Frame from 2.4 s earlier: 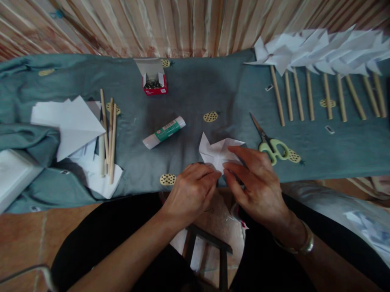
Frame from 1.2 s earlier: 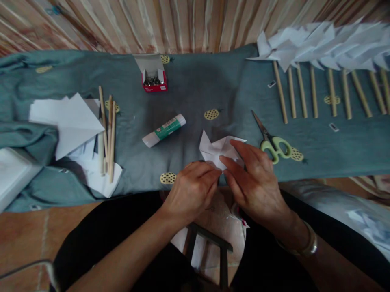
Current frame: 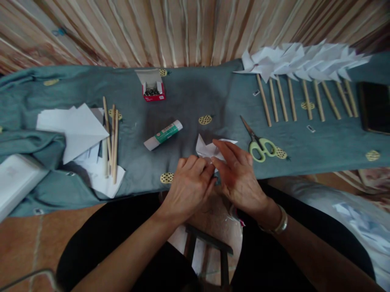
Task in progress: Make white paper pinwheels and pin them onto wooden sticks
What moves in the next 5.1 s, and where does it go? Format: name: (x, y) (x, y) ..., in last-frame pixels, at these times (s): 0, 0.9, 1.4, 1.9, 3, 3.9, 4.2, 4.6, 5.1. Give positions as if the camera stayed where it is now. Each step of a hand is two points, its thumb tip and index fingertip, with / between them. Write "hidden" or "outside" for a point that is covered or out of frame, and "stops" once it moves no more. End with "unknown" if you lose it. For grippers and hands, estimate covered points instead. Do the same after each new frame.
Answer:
white paper pinwheel: (213, 155) (212, 152) (215, 159) (215, 157) (204, 150) (210, 156) (205, 156) (191, 155) (181, 145)
left hand: (214, 177)/(214, 168) (214, 176)/(212, 174) (214, 178)/(214, 172) (215, 178)/(214, 170) (206, 157)/(188, 126) (209, 167)/(206, 157) (206, 164)/(204, 157) (194, 160)/(193, 157) (181, 152)/(178, 146)
right hand: (219, 169)/(209, 163) (216, 169)/(201, 164) (234, 159)/(228, 148) (229, 162)/(229, 143) (219, 161)/(217, 154) (211, 161)/(216, 167) (204, 164)/(212, 169) (188, 165)/(197, 165) (209, 122)/(205, 128)

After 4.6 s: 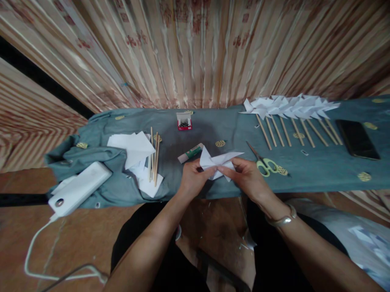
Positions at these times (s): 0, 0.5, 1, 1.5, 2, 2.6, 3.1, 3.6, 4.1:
white paper pinwheel: (217, 164) (210, 157) (164, 133) (150, 129) (155, 129) (157, 128) stops
left hand: (219, 167)/(217, 166) (211, 161)/(208, 158) (168, 136)/(165, 137) (155, 132)/(151, 132) (159, 132)/(155, 135) (161, 132)/(157, 134) stops
right hand: (217, 168)/(220, 171) (229, 144)/(225, 148) (200, 131)/(195, 133) (182, 121)/(181, 120) stops

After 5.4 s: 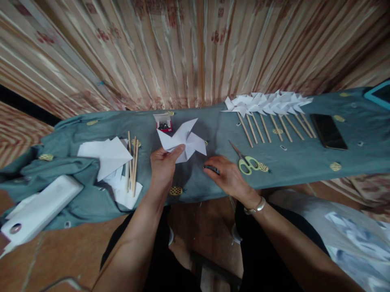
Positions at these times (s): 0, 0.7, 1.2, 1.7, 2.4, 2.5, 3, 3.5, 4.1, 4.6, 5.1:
white paper pinwheel: (183, 142) (137, 134) (154, 141) (121, 137) (175, 142) (179, 143) (186, 147) (208, 153) (211, 155) stops
left hand: (186, 146)/(181, 143) (142, 138)/(139, 138) (151, 144)/(151, 143) (125, 139)/(124, 140) (176, 146)/(173, 143) (180, 146)/(177, 144) (188, 150)/(184, 149) (211, 157)/(208, 153) (217, 160)/(213, 157) stops
right hand: (206, 169)/(203, 167) (200, 166)/(198, 170) (172, 127)/(172, 129) (172, 123)/(168, 125) (205, 169)/(204, 170) (207, 171)/(205, 173) (215, 169)/(212, 174) (216, 163)/(214, 164) stops

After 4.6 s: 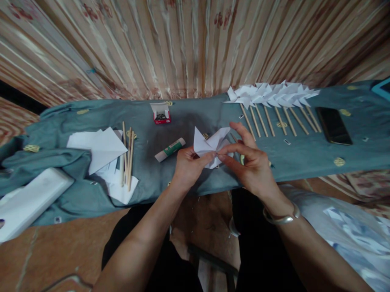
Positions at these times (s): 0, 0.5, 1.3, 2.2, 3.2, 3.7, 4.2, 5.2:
white paper pinwheel: (212, 148) (212, 149) (214, 150) (218, 154) stops
left hand: (218, 153)/(214, 151) (218, 153)/(214, 151) (221, 158)/(217, 153) (222, 160)/(217, 156) (221, 159)/(215, 153) (219, 158)/(215, 153) (219, 158)/(213, 153) (185, 146)/(189, 145)
right hand: (220, 157)/(219, 157) (221, 157)/(220, 157) (220, 157)/(221, 156) (221, 159)/(232, 129) (220, 159)/(226, 137) stops

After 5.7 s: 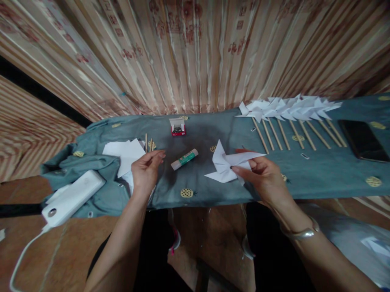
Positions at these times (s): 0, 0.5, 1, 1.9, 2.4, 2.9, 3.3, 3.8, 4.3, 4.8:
white paper pinwheel: (230, 165) (230, 167) (230, 167) (256, 184) (237, 212) (239, 205) (236, 209) (231, 206) (227, 199) (225, 197)
wooden stick: (151, 161) (151, 160) (151, 159) (222, 202) (214, 211) (217, 207) (216, 208) stops
metal thumbtack: (231, 166) (231, 168) (231, 168) (258, 185) hidden hidden hidden hidden hidden hidden
left hand: (162, 153)/(163, 152) (155, 161)/(154, 157) (153, 157)/(154, 153) (228, 208)/(222, 203) (226, 208)/(221, 205) (225, 201)/(223, 203) (222, 199)/(222, 205) (221, 197)/(225, 207) (222, 202)/(220, 211) (221, 202)/(222, 211)
right hand: (233, 168)/(236, 154) (232, 170)/(236, 154) (232, 170)/(235, 154) (260, 189)/(257, 173) (244, 211)/(242, 204) (244, 207)/(241, 199) (240, 210)/(237, 202) (237, 206)/(232, 199) (232, 196)/(230, 195) (233, 194)/(228, 190)

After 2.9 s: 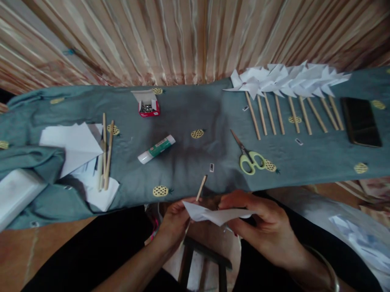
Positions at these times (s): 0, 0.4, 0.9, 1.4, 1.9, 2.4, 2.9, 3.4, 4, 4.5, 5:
white paper pinwheel: (218, 215) (213, 222) (208, 215) (205, 202) (205, 196) (208, 199) (204, 199) (207, 198) (207, 195) stops
left hand: (203, 203)/(203, 200) (200, 201)/(201, 204) (199, 199)/(205, 205) (201, 204)/(199, 212) (199, 203)/(201, 211) (199, 204)/(200, 209) (198, 205)/(200, 210) (199, 204)/(200, 214) (197, 201)/(201, 212) (197, 203)/(202, 215) (198, 201)/(204, 211)
right hand: (224, 215)/(221, 209) (219, 221)/(215, 214) (216, 213)/(209, 208) (212, 197)/(209, 197) (214, 193)/(208, 190) (214, 194)/(211, 193) (207, 194)/(202, 190) (213, 193)/(204, 186) (213, 192)/(206, 183) (213, 189)/(205, 182) (210, 187)/(205, 181)

